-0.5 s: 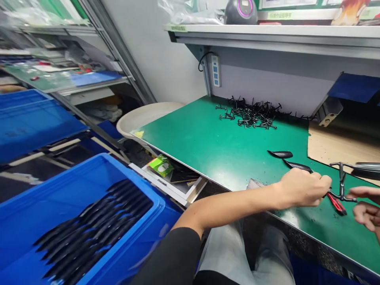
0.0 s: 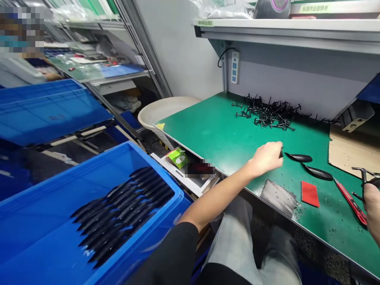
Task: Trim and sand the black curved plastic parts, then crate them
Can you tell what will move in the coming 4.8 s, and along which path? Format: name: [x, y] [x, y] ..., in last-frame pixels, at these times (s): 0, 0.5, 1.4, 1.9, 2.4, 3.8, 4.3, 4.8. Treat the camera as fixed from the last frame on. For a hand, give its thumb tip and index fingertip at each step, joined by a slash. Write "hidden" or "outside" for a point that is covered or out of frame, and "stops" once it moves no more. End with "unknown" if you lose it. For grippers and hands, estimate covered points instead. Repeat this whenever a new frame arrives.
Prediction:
red utility knife: [353, 204] [353, 204] [353, 204] [366, 214] hidden [310, 222] [328, 216] [346, 210]
black curved plastic part: [358, 194] [313, 200] [306, 234] [298, 237] [269, 219] [259, 202] [214, 139] [215, 138]
black branched plastic sprue: [359, 196] [343, 192] hidden hidden hidden hidden hidden hidden
left hand: [279, 157]/[279, 154] [318, 216]/[319, 203] [322, 259]/[315, 244] [297, 253]/[294, 237] [271, 227]/[262, 215] [248, 192]/[246, 192] [213, 138]/[219, 140] [265, 168]/[261, 164]

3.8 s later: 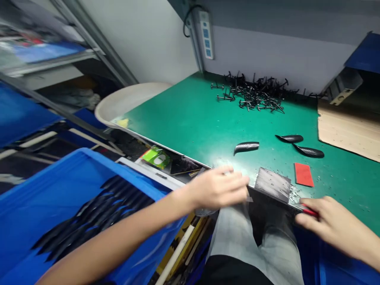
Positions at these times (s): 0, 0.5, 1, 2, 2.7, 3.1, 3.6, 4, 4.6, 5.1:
red utility knife: [309, 211] [327, 201] [344, 191] [298, 230] [348, 225] [358, 216] outside outside [346, 226] [354, 248]
black curved plastic part: [252, 194] [193, 128] stops
black curved plastic part: [246, 147] [246, 147] [251, 145] [282, 221] [318, 219] [260, 154] [252, 145] stops
black curved plastic part: [290, 139] [290, 139] [290, 139] [290, 139] [290, 139] [290, 139] [298, 140] [304, 141] [309, 222] [310, 229]
left hand: [238, 187]/[236, 187] [189, 128]/[198, 129] [255, 154]/[250, 151] [279, 217]/[267, 225] [311, 211]/[300, 211] [262, 158]/[265, 162] [288, 142]/[304, 137] [309, 144]/[301, 149] [316, 224]/[314, 243] [313, 219]/[306, 236]

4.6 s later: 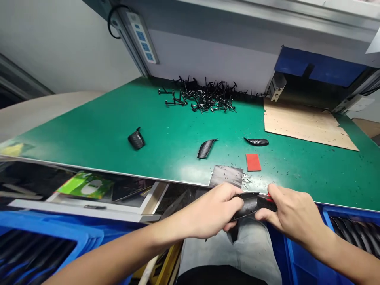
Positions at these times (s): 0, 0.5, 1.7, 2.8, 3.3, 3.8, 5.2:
red sanding pad: [253, 162] [253, 162] [253, 162] [253, 162] [253, 162] [253, 163] [224, 193]
red utility knife: [269, 198] [288, 210] [303, 192] [326, 172] [317, 166] hidden [274, 166]
black curved plastic part: [137, 139] [137, 139] [137, 139] [137, 139] [135, 130] [114, 105] hidden
black curved plastic part: [248, 205] [254, 210] [273, 170] stops
black curved plastic part: [257, 142] [257, 142] [269, 195] [300, 163] [284, 173] stops
left hand: [245, 204]/[243, 221] [246, 201]/[242, 218] [270, 197]/[264, 206] [224, 160]/[217, 163] [152, 131]/[127, 132] [89, 96]/[92, 103] unknown
right hand: [254, 214]/[272, 204] [261, 228]/[288, 227] [276, 211]/[287, 202] [308, 170]/[309, 170] [307, 165]/[308, 165] [247, 167]/[258, 169] [226, 209]/[221, 186]

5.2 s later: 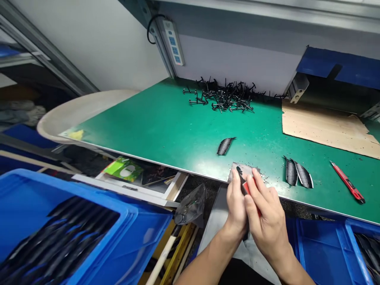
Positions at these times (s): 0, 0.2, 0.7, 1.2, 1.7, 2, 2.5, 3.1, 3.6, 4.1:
red sanding pad: [246, 188] [244, 183] [237, 179] [236, 194] [244, 190] [246, 181] [242, 186] [244, 191] [242, 188] [239, 183]
black curved plastic part: hidden [228, 186] [214, 178] [210, 188] [222, 184] [228, 182] [233, 183] [224, 195] [227, 192] [233, 182]
right hand: [248, 203]/[246, 180] [242, 200]/[243, 177] [237, 197]/[237, 175] [240, 198]/[240, 174] [237, 199]/[240, 172] [246, 202]/[248, 177] [245, 201]/[248, 176] [247, 200]/[249, 175] [243, 203]/[246, 179] [242, 206]/[244, 178]

